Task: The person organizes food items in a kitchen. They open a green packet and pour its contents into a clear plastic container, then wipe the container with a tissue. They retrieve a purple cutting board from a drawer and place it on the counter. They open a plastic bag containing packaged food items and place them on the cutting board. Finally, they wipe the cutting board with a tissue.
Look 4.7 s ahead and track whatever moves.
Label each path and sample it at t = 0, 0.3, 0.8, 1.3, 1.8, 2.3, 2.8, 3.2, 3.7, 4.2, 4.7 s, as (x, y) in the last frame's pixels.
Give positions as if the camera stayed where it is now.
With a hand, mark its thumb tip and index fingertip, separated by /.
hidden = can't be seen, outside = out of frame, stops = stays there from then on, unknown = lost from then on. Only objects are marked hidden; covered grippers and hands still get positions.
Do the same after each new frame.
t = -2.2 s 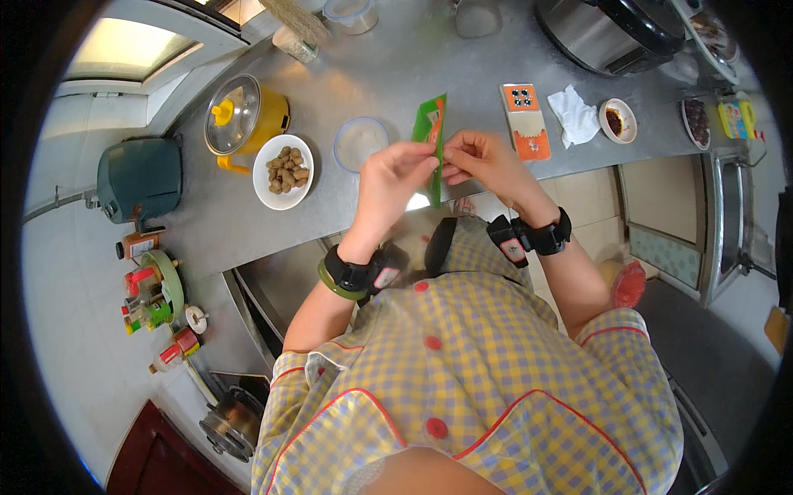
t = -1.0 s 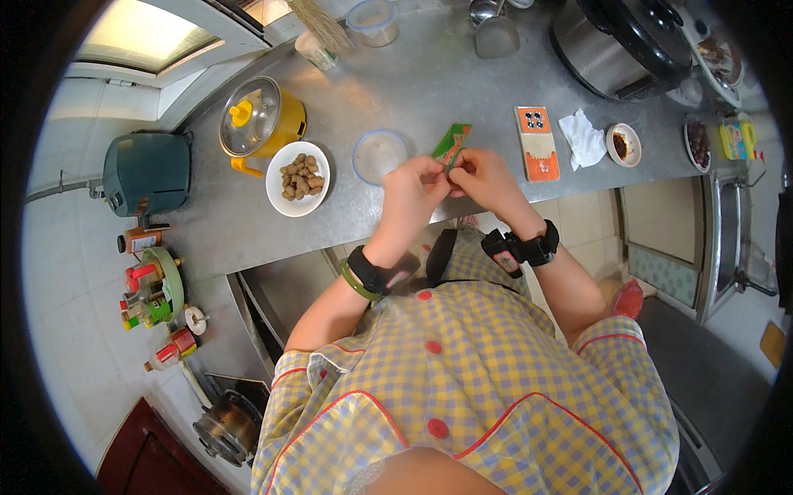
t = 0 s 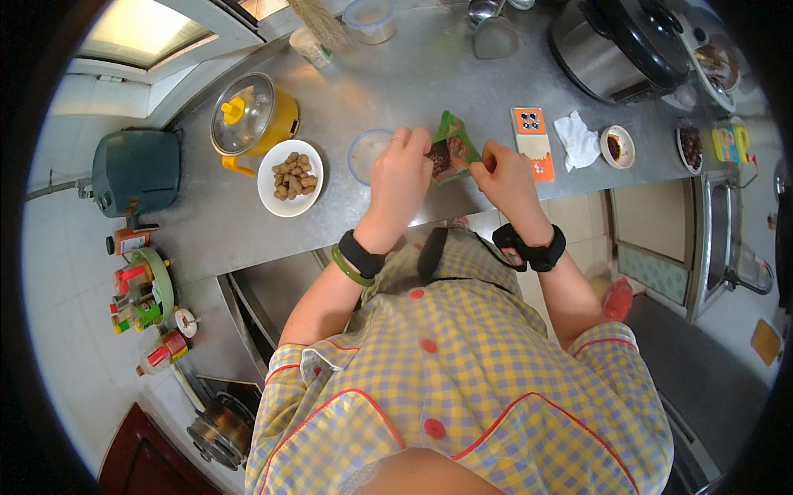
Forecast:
green and orange spice packet: (451, 148) (452, 147) (448, 146) (460, 153) (463, 137) (449, 109) (475, 117) (438, 106) (304, 95) (294, 103) (300, 106)
left hand: (418, 156)/(422, 147) (444, 162)/(449, 140) (424, 155)/(434, 133) (450, 182)/(450, 144) (408, 167)/(412, 134) (366, 126)/(382, 114) (413, 174)/(375, 123) (402, 115)/(378, 90) (270, 110)/(256, 96) (275, 120)/(260, 107) (282, 117)/(266, 110)
right hand: (474, 162)/(488, 167) (467, 158)/(467, 148) (464, 167)/(473, 162) (515, 126)/(515, 110) (510, 120)/(485, 114) (508, 108)/(501, 101) (504, 118)/(481, 117) (476, 100)/(451, 102) (431, 113)/(436, 108) (387, 145)/(400, 112) (465, 149)/(482, 124)

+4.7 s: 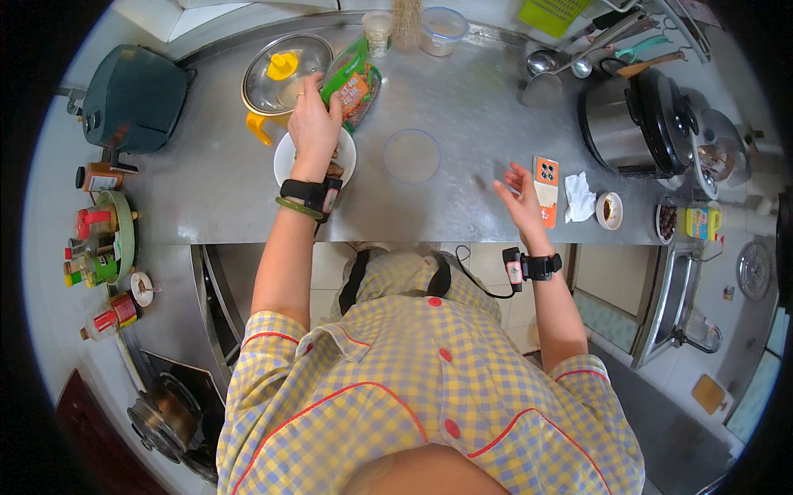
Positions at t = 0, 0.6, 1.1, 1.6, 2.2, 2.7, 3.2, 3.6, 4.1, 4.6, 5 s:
crumpled white tissue: (579, 197) (579, 197) (574, 198) (419, 134) (415, 137) (412, 140) (405, 140) (434, 150) (467, 133) stops
left hand: (333, 93)/(318, 79) (328, 106)/(296, 94) (409, 186)/(375, 128) (430, 190)/(390, 133) (430, 181)/(398, 139) (429, 183)/(403, 144) (433, 183)/(406, 137) (434, 190)/(401, 139) (431, 191)/(393, 139) (445, 194)/(390, 121) (438, 199)/(388, 135)
right hand: (494, 183)/(511, 165) (512, 194)/(525, 181) (567, 207)/(577, 201) (441, 154)/(437, 138) (405, 166)/(395, 155) (421, 173)/(404, 155) (425, 169)/(405, 148) (455, 183)/(438, 157) (482, 159)/(476, 138) (500, 143)/(500, 134) (460, 170)/(458, 175)

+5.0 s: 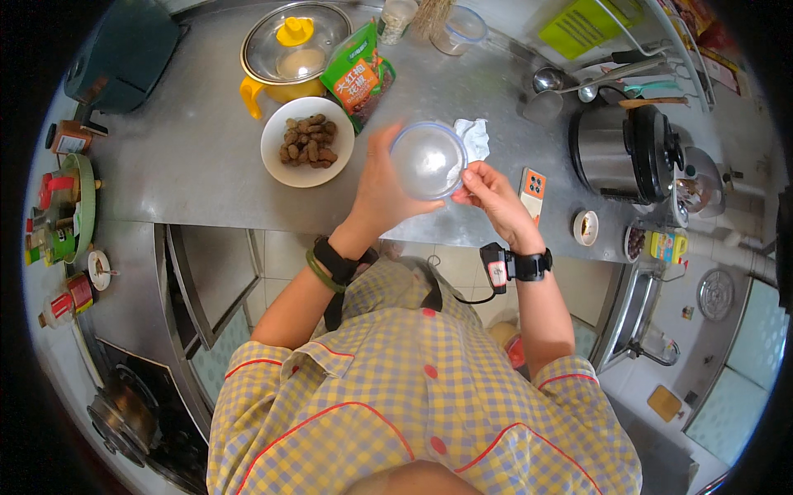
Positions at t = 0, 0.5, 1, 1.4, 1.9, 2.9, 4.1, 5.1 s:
green and orange spice packet: (358, 77) (358, 77) (358, 77) (358, 77) (358, 77) (358, 77) (358, 77) (464, 103)
clear round plastic container: (428, 162) (411, 182) (409, 183) (409, 182) (412, 187) (431, 180) (420, 178) (420, 178)
clear lid with blue rim: (428, 160) (411, 180) (409, 182) (409, 181) (414, 186) (433, 180) (221, 163) (238, 169)
left hand: (438, 200)/(400, 126) (409, 214)/(392, 147) (391, 160)/(381, 163) (391, 160)/(372, 152) (398, 199)/(379, 206) (418, 203)/(403, 200) (261, 164)/(249, 156) (430, 121)/(426, 110)
right hand: (465, 173)/(460, 178) (439, 183)/(447, 200) (421, 154)/(429, 168) (423, 152)/(435, 153) (430, 158)/(442, 161) (448, 206)/(456, 190) (467, 186)/(469, 170) (501, 149)/(483, 129)

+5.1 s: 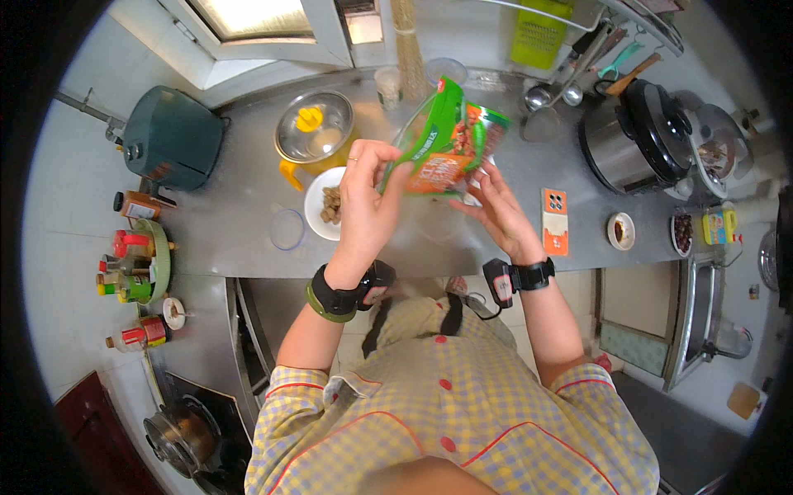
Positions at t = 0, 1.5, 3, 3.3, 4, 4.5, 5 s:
green and orange spice packet: (449, 145) (487, 191) (469, 177) (472, 183) (470, 184) (468, 183) (456, 178)
left hand: (403, 168)/(396, 161) (430, 182)/(428, 168) (406, 190)/(408, 186) (412, 194)/(412, 190) (408, 196)/(408, 192) (408, 198)/(409, 196) (399, 199)/(400, 198)
right hand: (485, 175)/(474, 162) (516, 205)/(519, 186) (514, 207)/(515, 191) (498, 203)/(493, 209) (496, 202)/(489, 208) (492, 203)/(486, 205) (487, 201)/(485, 205)

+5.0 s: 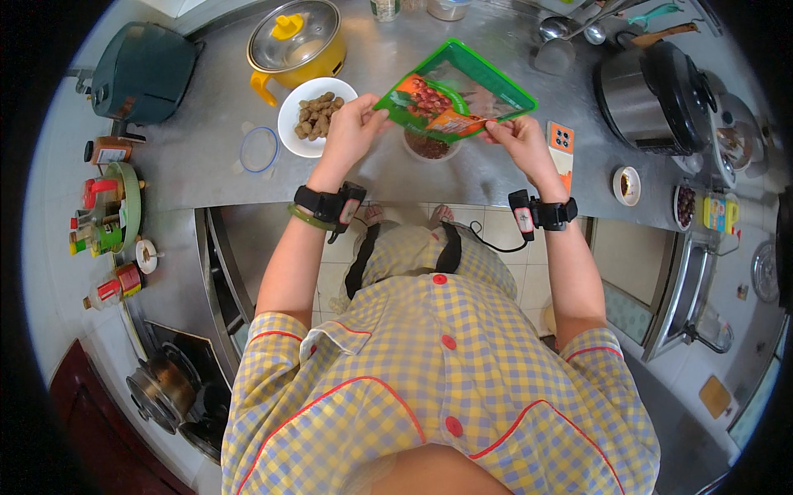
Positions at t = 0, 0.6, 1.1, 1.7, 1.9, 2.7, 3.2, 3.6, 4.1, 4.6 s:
green and orange spice packet: (454, 95) (446, 102) (441, 101) (445, 93) (442, 87) (437, 84) (415, 55) (485, 103) (627, 323) (646, 379)
left hand: (385, 113)/(386, 111) (384, 123)/(384, 114) (386, 126)/(390, 111) (389, 118)/(395, 106) (389, 120)/(395, 106) (386, 130)/(393, 119) (382, 119)/(390, 105) (434, 157)/(443, 142) (588, 335)/(582, 331) (612, 372)/(606, 369)
right hand: (487, 123)/(484, 128) (484, 124)/(489, 121) (482, 124)/(484, 117) (463, 136)/(465, 100) (464, 134)/(470, 90) (466, 125)/(481, 95) (455, 125)/(446, 120) (499, 173)/(494, 164) (597, 342)/(593, 335) (609, 374)/(608, 366)

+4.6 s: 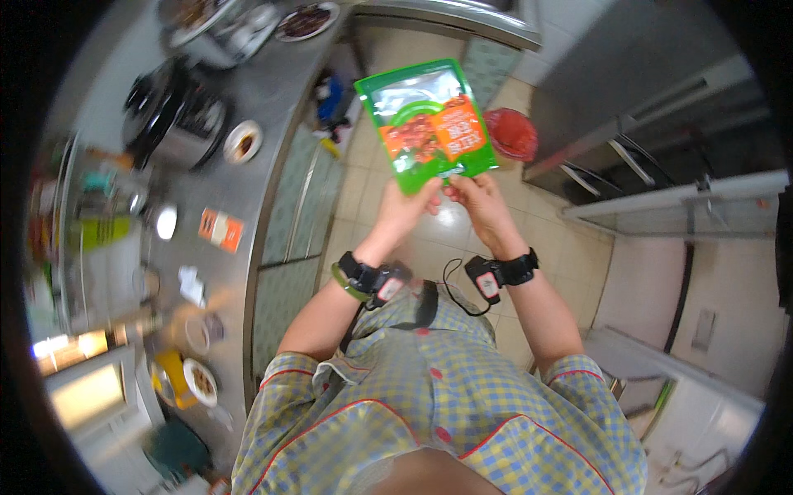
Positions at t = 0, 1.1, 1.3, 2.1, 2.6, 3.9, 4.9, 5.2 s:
green and orange spice packet: (428, 125) (532, 112) (533, 119) (520, 121) hidden hidden hidden hidden
steel-framed cabinet door: (303, 445) (303, 445) (303, 445) (303, 445) (303, 445) (303, 437) (280, 405) (273, 395)
left hand: (436, 179)/(436, 185) (478, 84)/(474, 95) (473, 86)/(471, 95) (420, 152)/(417, 155) (385, 372)/(381, 371) (324, 462)/(326, 465) (317, 417)/(315, 415) (325, 417)/(324, 423)
right hand: (453, 177)/(447, 174) (541, 138)/(535, 141) (541, 137)/(536, 142) (468, 126)/(465, 128) (345, 250)/(340, 252) (292, 444)/(292, 438) (297, 409)/(287, 403) (289, 396)/(280, 389)

